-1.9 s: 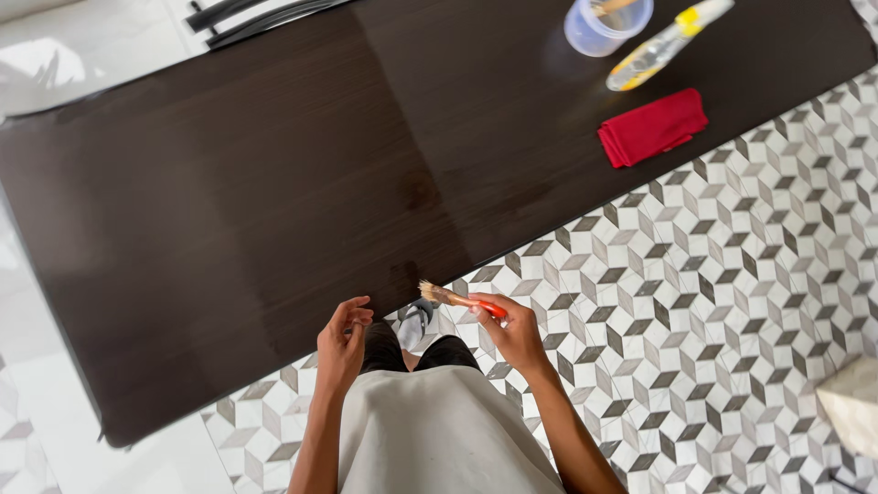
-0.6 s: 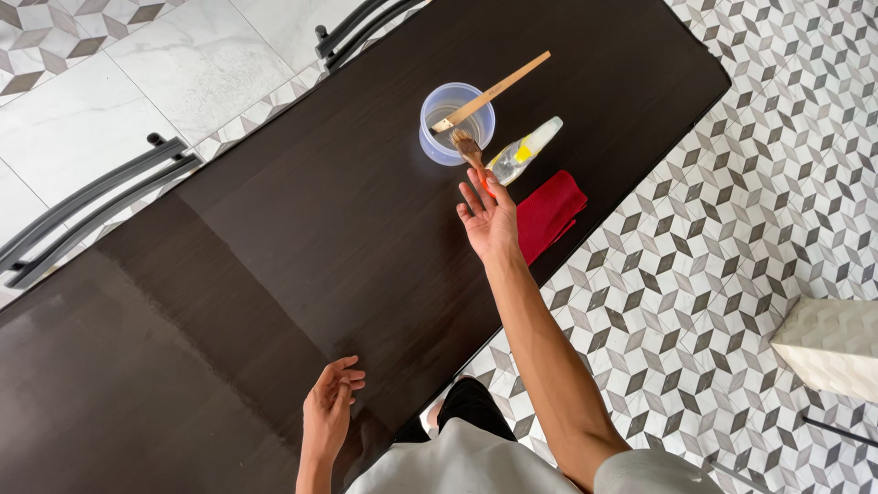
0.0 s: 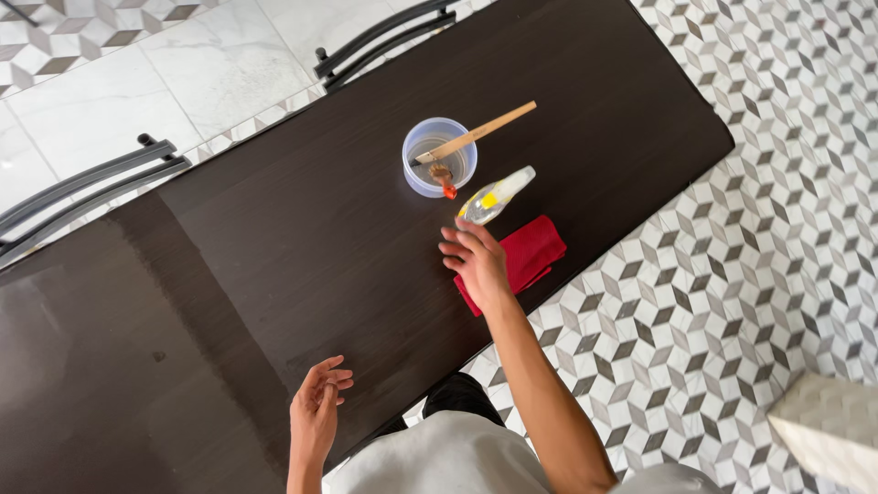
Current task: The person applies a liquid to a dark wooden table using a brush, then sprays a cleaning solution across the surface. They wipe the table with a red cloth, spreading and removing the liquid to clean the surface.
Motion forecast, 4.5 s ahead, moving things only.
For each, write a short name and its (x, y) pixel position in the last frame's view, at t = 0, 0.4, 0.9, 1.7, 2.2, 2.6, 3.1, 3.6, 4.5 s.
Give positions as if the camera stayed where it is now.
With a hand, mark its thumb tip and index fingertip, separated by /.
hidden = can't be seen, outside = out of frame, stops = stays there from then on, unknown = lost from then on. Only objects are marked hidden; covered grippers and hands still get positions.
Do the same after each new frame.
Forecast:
clear spray bottle with yellow nozzle: (494, 199) (487, 200) (477, 257) (185, 470) outside outside outside outside outside
left hand: (327, 380)/(341, 361) (372, 378)/(380, 357) (352, 403)/(355, 381) outside/(259, 490) outside outside outside outside outside
right hand: (464, 237)/(460, 223) (499, 210)/(504, 180) (477, 247)/(484, 219) (200, 413)/(190, 401) (146, 434)/(128, 405) (104, 453)/(98, 425) outside/(15, 479) outside outside

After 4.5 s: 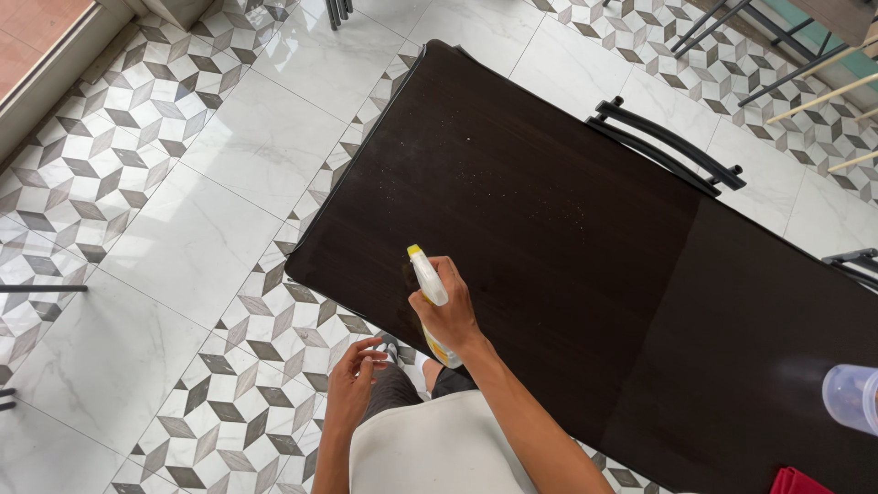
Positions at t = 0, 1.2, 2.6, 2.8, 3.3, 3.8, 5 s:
clear spray bottle with yellow nozzle: (436, 310) (495, 357) (578, 446) (587, 453) (651, 392) (686, 331) (590, 255)
left hand: (368, 358)/(379, 342) (372, 368)/(390, 356) (417, 344)/(406, 320) (419, 351)/(408, 326) (492, 388)/(475, 364) (518, 402)/(495, 373) (499, 291)/(499, 277)
right hand: (417, 294)/(423, 271) (488, 329)/(508, 314) (581, 418)/(601, 411) (591, 423)/(609, 416) (652, 361)/(670, 353) (688, 298)/(710, 291) (584, 227)/(598, 214)

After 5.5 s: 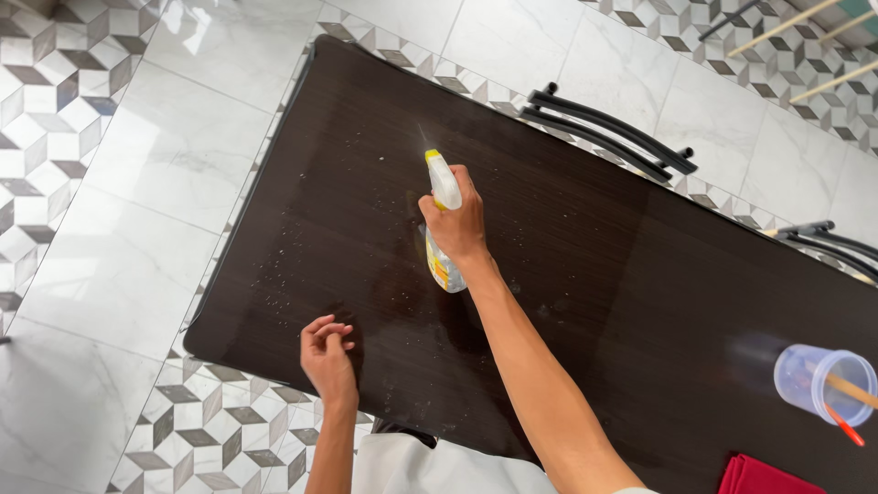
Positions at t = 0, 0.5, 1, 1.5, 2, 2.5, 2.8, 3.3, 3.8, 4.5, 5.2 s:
clear spray bottle with yellow nozzle: (443, 226) (384, 261) (446, 376) (531, 405) (551, 474) (576, 476) (653, 490) outside outside (838, 446) (838, 446)
left hand: (333, 330)/(332, 317) (326, 381)/(293, 375) (387, 395)/(361, 379) (444, 415)/(416, 385) (452, 428)/(423, 394) (448, 425)/(427, 397) (477, 436)/(487, 421) (529, 445)/(536, 438) (545, 444)/(548, 438) (554, 448)/(551, 444) (602, 470)/(594, 461)
right hand: (428, 199)/(440, 178) (359, 247)/(365, 225) (427, 366)/(430, 339) (514, 391)/(520, 368) (535, 456)/(540, 434) (586, 456)/(587, 433) (679, 472)/(679, 447) outside outside outside/(777, 463) outside/(774, 476)

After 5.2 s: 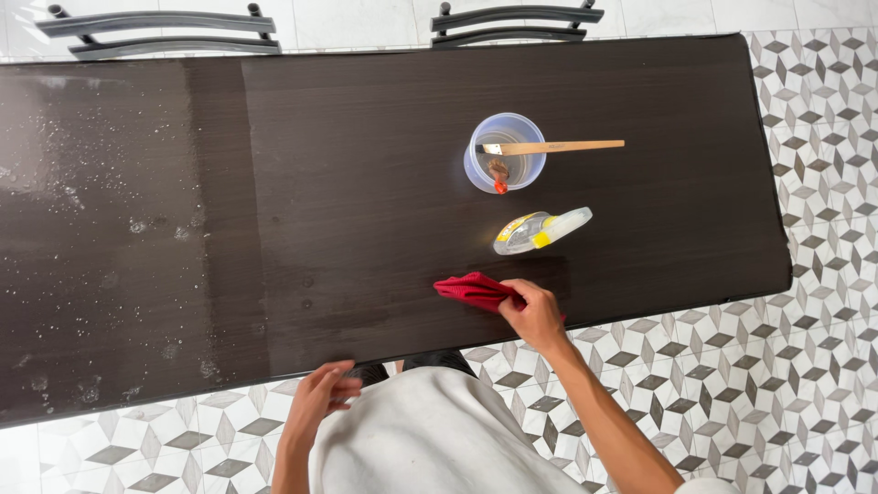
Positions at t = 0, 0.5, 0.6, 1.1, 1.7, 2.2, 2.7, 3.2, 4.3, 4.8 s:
folded red cloth: (479, 291) (320, 345) (292, 352) (231, 339) (196, 339) (159, 296) (156, 296) (153, 313) (70, 314) (16, 373)
left hand: (338, 366)/(351, 363) (301, 341)/(296, 317) (272, 352)/(265, 326) (178, 366)/(186, 335) (176, 430)/(183, 409) (157, 394)/(176, 380) (156, 403)/(185, 379) (107, 427)/(144, 387) (39, 420)/(92, 372) (10, 439)/(67, 393)
right hand: (509, 301)/(503, 286) (329, 340)/(326, 303) (296, 349)/(298, 303) (220, 329)/(219, 313) (209, 364)/(165, 352) (163, 326)/(126, 314) (148, 318)/(117, 304) (146, 331)/(113, 316) (59, 329)/(26, 315) (6, 388)/outside

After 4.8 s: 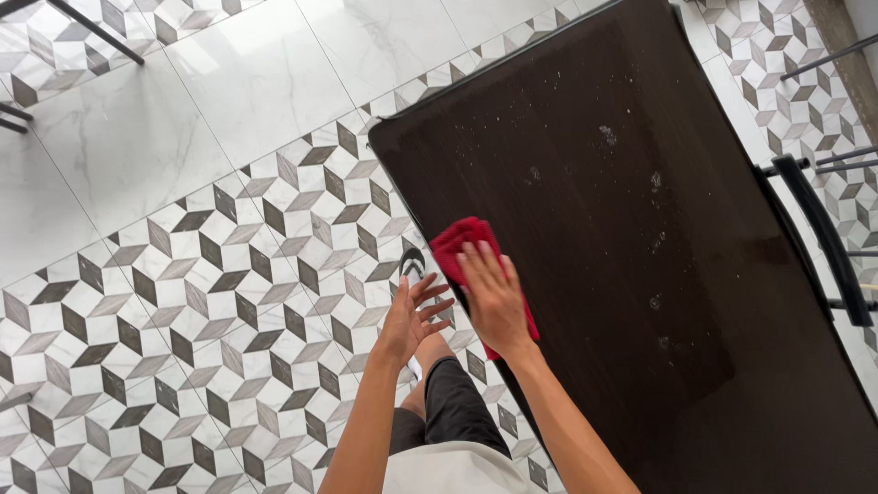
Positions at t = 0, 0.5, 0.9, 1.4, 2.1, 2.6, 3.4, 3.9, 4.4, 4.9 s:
folded red cloth: (481, 283) (452, 224) (468, 157) (541, 162) (533, 132) (564, 152) (547, 229) (632, 345) (682, 402) (649, 436)
left hand: (402, 278)/(436, 277) (380, 216)/(418, 218) (377, 213)/(418, 225) (387, 131)/(400, 135) (442, 115)/(450, 131) (445, 103)/(453, 128) (531, 158)/(554, 139) (564, 316)/(585, 303) (595, 350)/(611, 333) (609, 349)/(623, 330)
right hand: (466, 281)/(463, 249) (435, 242)/(426, 206) (439, 160)/(445, 127) (524, 148)/(545, 121) (512, 115)/(539, 94) (553, 132)/(582, 119) (523, 221)/(549, 203) (625, 325)/(652, 320) (681, 382)/(711, 381) (643, 418)/(670, 414)

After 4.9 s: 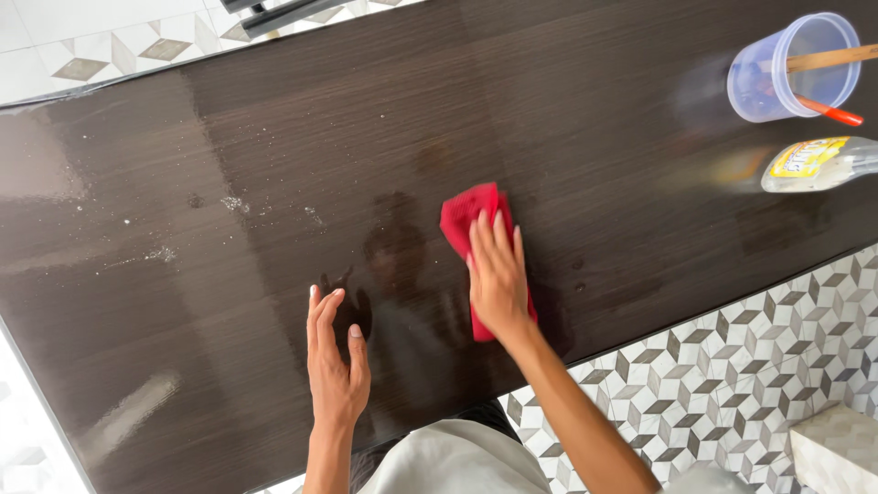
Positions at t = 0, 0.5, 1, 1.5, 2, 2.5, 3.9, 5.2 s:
folded red cloth: (488, 259) (434, 323) (340, 206) (394, 78) (459, 85) (400, 166) (194, 180) (204, 229)
left hand: (354, 324)/(341, 292) (345, 326)/(331, 296) (303, 317)/(287, 286) (277, 290)/(263, 258) (271, 264)/(261, 236) (182, 297)/(158, 268) (39, 336)/(72, 331) (66, 325)/(100, 316)
right hand: (469, 256)/(472, 224) (422, 331)/(406, 307) (323, 224)/(309, 191) (367, 69)/(367, 36) (435, 73)/(442, 38) (383, 163)/(378, 127) (164, 186)/(138, 151) (178, 232)/(159, 197)

